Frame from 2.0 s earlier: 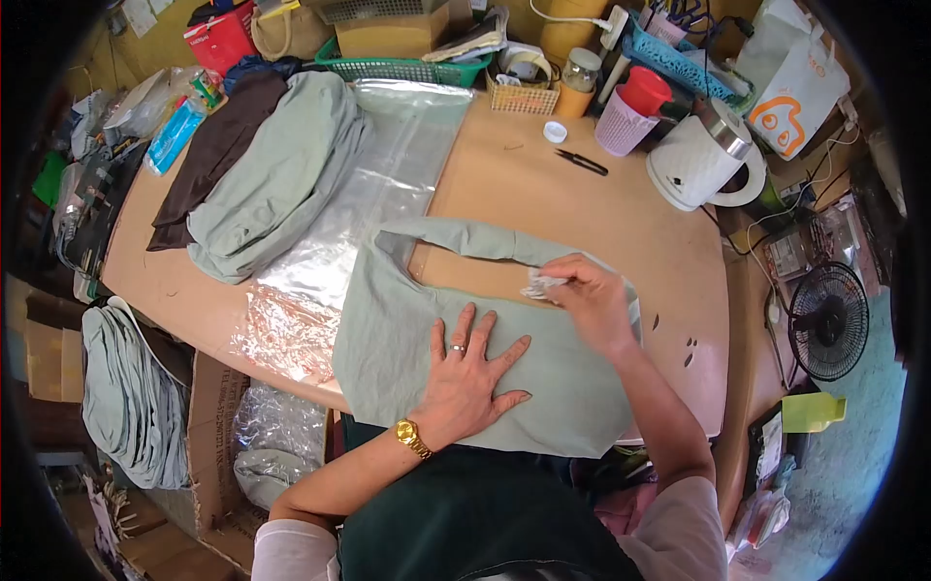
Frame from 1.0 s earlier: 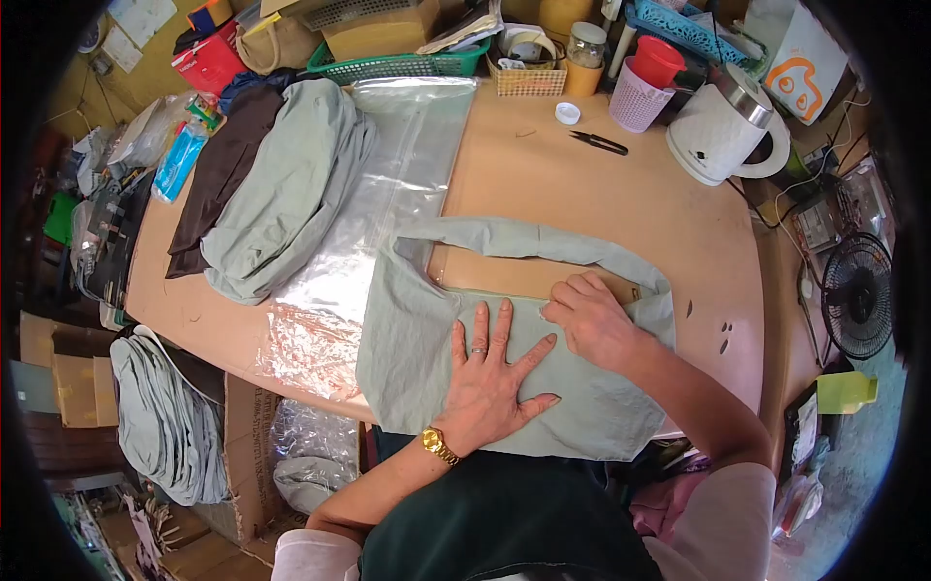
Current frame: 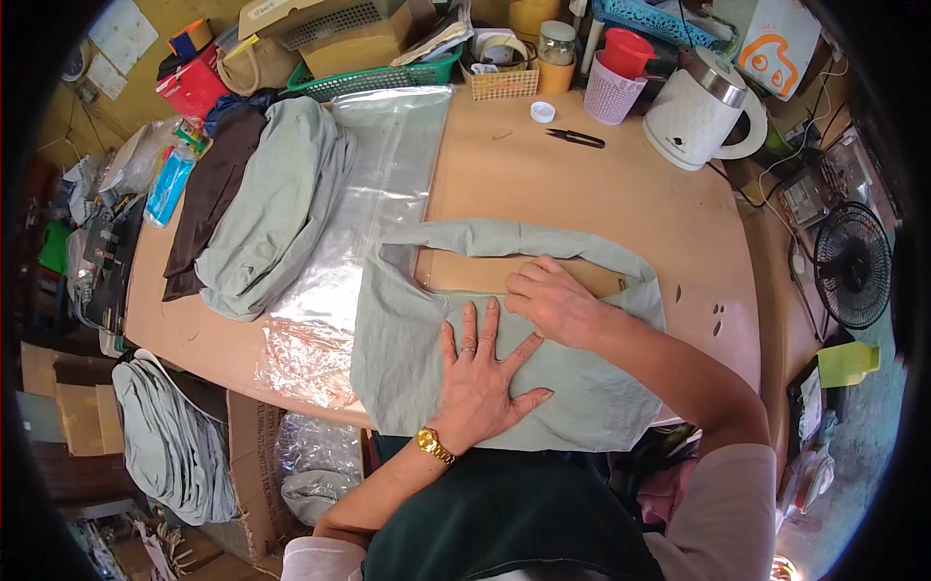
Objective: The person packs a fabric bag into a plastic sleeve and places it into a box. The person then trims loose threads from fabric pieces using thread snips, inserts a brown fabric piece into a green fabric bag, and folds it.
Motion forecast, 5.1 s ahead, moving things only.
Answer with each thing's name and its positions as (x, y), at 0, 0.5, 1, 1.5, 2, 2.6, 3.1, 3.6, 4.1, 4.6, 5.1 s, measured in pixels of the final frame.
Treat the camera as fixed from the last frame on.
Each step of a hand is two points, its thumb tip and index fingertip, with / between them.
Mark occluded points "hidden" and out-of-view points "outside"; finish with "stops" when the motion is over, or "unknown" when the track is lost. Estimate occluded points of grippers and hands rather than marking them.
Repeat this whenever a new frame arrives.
light green fabric shoulder bag: (506, 358) (506, 358) (507, 359) (508, 358) (506, 358) (508, 363) (518, 375) (514, 378) (521, 376) (528, 354) (530, 339)
small white cloth wad: hidden hidden hidden hidden hidden (544, 251) (552, 263) (561, 255) (570, 247) (524, 96) (524, 96)
right hand: (524, 318)/(520, 313) (538, 323)/(533, 317) (528, 319)/(521, 311) (523, 311)/(518, 307) (541, 282)/(537, 279) (554, 263)/(550, 260) (561, 272)/(559, 267) (538, 323)/(536, 325) (588, 266)/(581, 254) (569, 359)/(599, 304) (455, 349)/(455, 304)

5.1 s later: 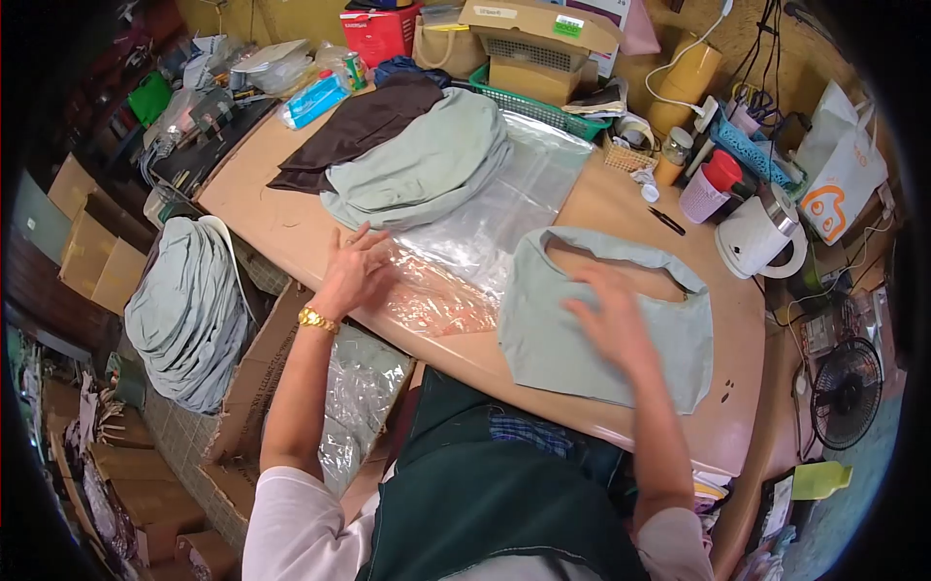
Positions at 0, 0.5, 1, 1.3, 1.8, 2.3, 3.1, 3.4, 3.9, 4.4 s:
clear plastic sleeve: hidden hidden hidden hidden hidden hidden hidden (469, 207) (461, 223) (443, 248)
left hand: (386, 275)/(384, 264) (453, 256)/(456, 230) (455, 254)/(452, 239) (453, 221)/(450, 223) (431, 234)/(428, 221) (430, 226)/(425, 221) (420, 227)/(404, 213) (401, 232)/(405, 219) (408, 282)/(406, 281) (377, 322)/(378, 339)
right hand: (567, 309)/(580, 278) (433, 240)/(435, 233) (409, 349)/(406, 341) (436, 306)/(434, 279) (438, 246)/(449, 205) (437, 239)/(459, 200) (424, 257)/(444, 217) (422, 253)/(445, 210) (411, 260)/(440, 214) (426, 260)/(449, 212)

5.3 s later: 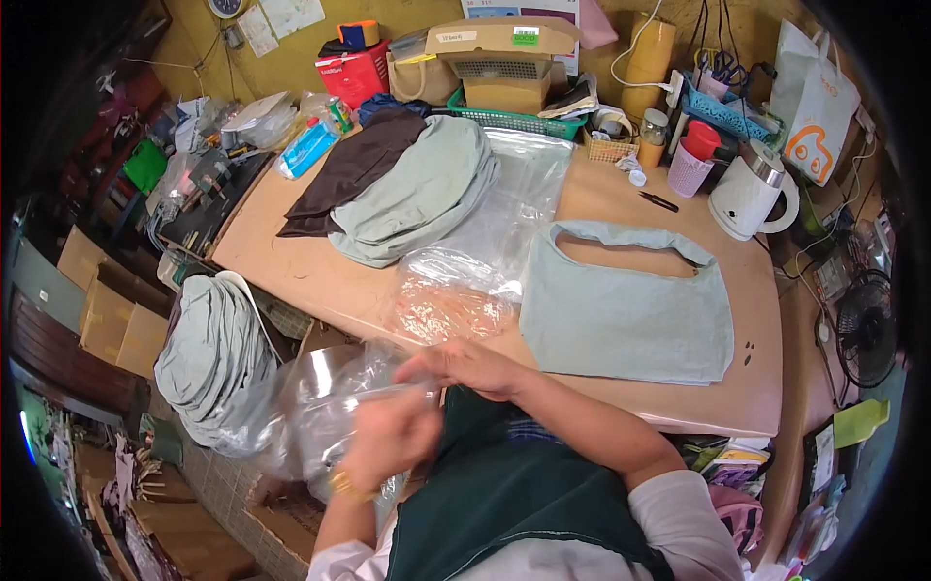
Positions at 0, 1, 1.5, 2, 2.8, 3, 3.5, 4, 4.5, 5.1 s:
clear plastic sleeve: (332, 410) (525, 383) (537, 374) (595, 367) (542, 387) (547, 375) (536, 382) (540, 379) stops
left hand: (395, 426)/(391, 425) (557, 348)/(536, 338) (544, 300)/(546, 313) (560, 327)/(564, 348) (563, 316)/(571, 334) (559, 327)/(548, 336) (546, 321)/(535, 312) (549, 317)/(544, 310) (543, 311)/(540, 319) (553, 319)/(549, 316)
right hand: (416, 361)/(410, 370) (578, 344)/(591, 344) (583, 334)/(593, 338) (548, 355)/(568, 361) (572, 339)/(582, 341) (602, 326)/(607, 323) (590, 338)/(601, 335) (597, 325)/(601, 337) (590, 343)/(596, 346) (595, 338)/(595, 346)

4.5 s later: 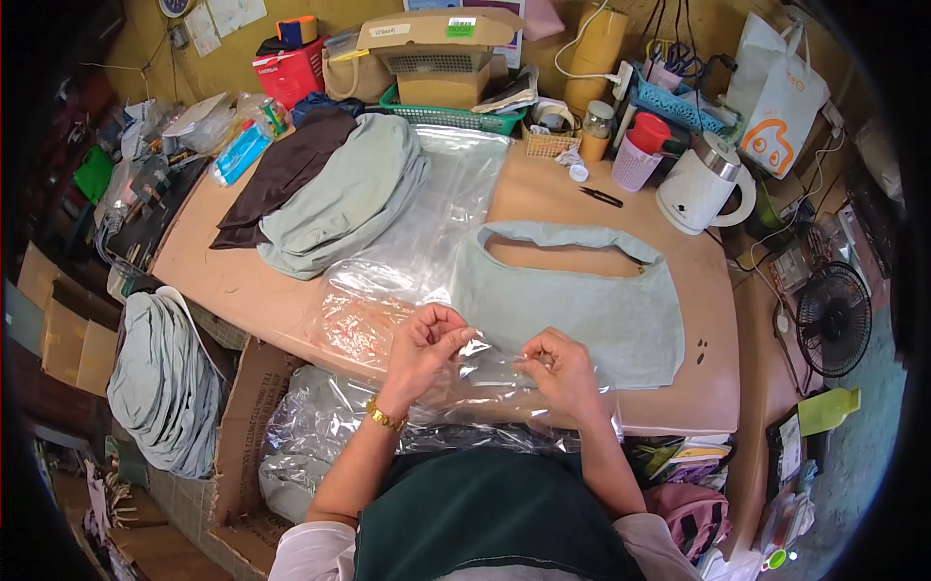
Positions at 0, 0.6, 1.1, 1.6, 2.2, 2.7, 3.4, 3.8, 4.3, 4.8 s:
clear plastic sleeve: (468, 399) (474, 401) (482, 403) (493, 393) (398, 364) (434, 393) (397, 341) (409, 353) (508, 396) (455, 381)
left hand: (466, 326)/(463, 334) (479, 333)/(475, 329) (499, 356)/(500, 353) (506, 350)/(498, 351) (365, 221)/(370, 235) (485, 306)/(478, 309) (401, 217)/(398, 231) (344, 230)/(351, 235) (525, 335)/(526, 336) (348, 252)/(360, 256)
right hand: (521, 356)/(528, 359) (527, 350)/(527, 359) (553, 323)/(550, 331) (575, 305)/(565, 322) (586, 416)/(560, 394) (537, 311)/(534, 308) (493, 467)/(478, 409) (523, 391)/(524, 388) (543, 353)/(572, 311) (603, 465)/(600, 455)

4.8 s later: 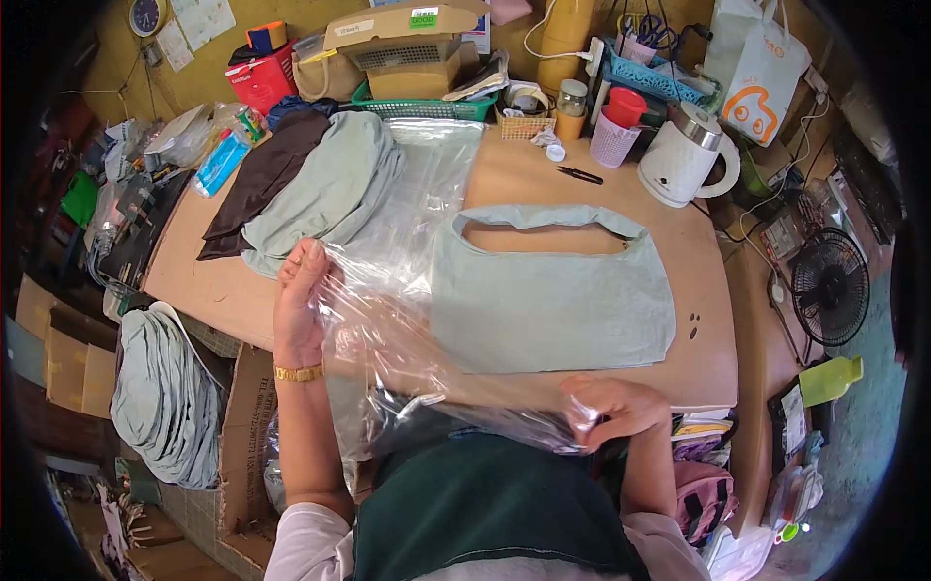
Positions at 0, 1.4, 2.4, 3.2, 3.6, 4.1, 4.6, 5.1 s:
light green fabric shoulder bag: (553, 299) (553, 299) (553, 299) (553, 299) (553, 299) (571, 305) (559, 312) (546, 301)
clear plastic sleeve: (429, 370) (513, 358) (504, 354) (494, 354) (491, 209) (548, 244) (556, 250) (409, 247)
left hand: (318, 251)/(330, 253) (402, 319)/(403, 318) (423, 368)/(425, 375) (349, 306)/(366, 328) (289, 252)/(334, 210) (540, 325)/(510, 298) (536, 351)/(498, 302) (311, 285)/(311, 273)
right hand: (591, 449)/(588, 438) (673, 290)/(650, 298) (652, 308)/(630, 314) (652, 393)/(616, 362) (670, 262)/(666, 232) (593, 338)/(624, 304) (644, 396)/(635, 377) (538, 305)/(527, 298)

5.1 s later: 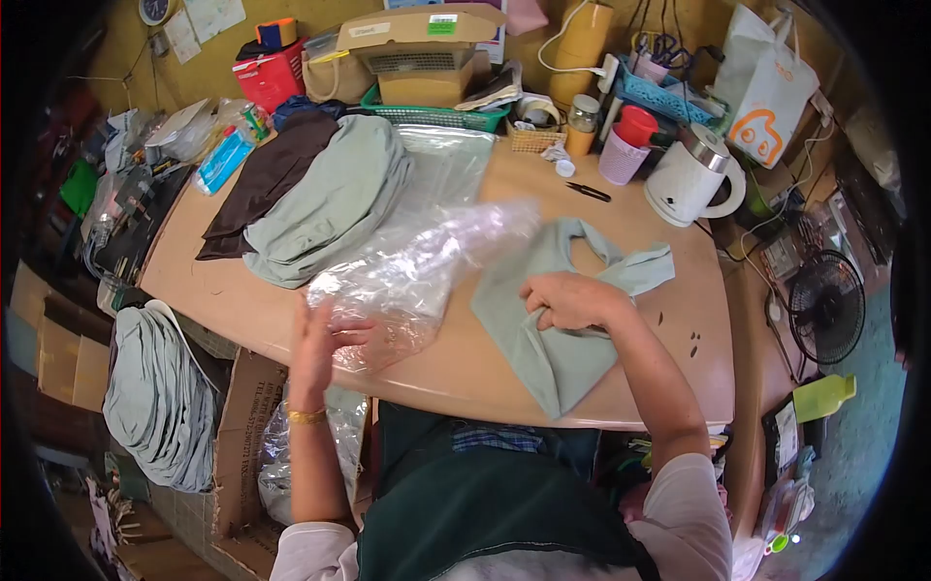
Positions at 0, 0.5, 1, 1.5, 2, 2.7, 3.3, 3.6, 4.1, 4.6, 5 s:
light green fabric shoulder bag: (556, 320) (506, 277) (574, 339) (623, 386) (609, 359) (620, 275) (548, 332) (532, 340) (544, 328) (613, 312) (608, 295)
clear plastic sleeve: (422, 261) (383, 246) (425, 258) (506, 274) (574, 257) (582, 256) (541, 342) (496, 352) (568, 342) (628, 335) (609, 326)
left hand: (322, 297)/(319, 282) (315, 321)/(308, 314) (338, 266)/(319, 220) (433, 286)/(439, 273) (497, 294)/(546, 243) (546, 377)/(605, 318) (534, 463)/(579, 430) (585, 246)/(555, 214) (725, 343)/(718, 339) (534, 363)/(493, 304) (541, 415)/(550, 376)
right hand: (548, 323)/(537, 316) (480, 284)/(470, 275) (546, 345)/(539, 331) (601, 378)/(602, 366) (639, 316)/(639, 310) (613, 251)/(626, 231) (499, 325)/(498, 278) (466, 358)/(462, 303) (474, 320)/(485, 262) (557, 293)/(568, 254) (524, 274)/(542, 234)

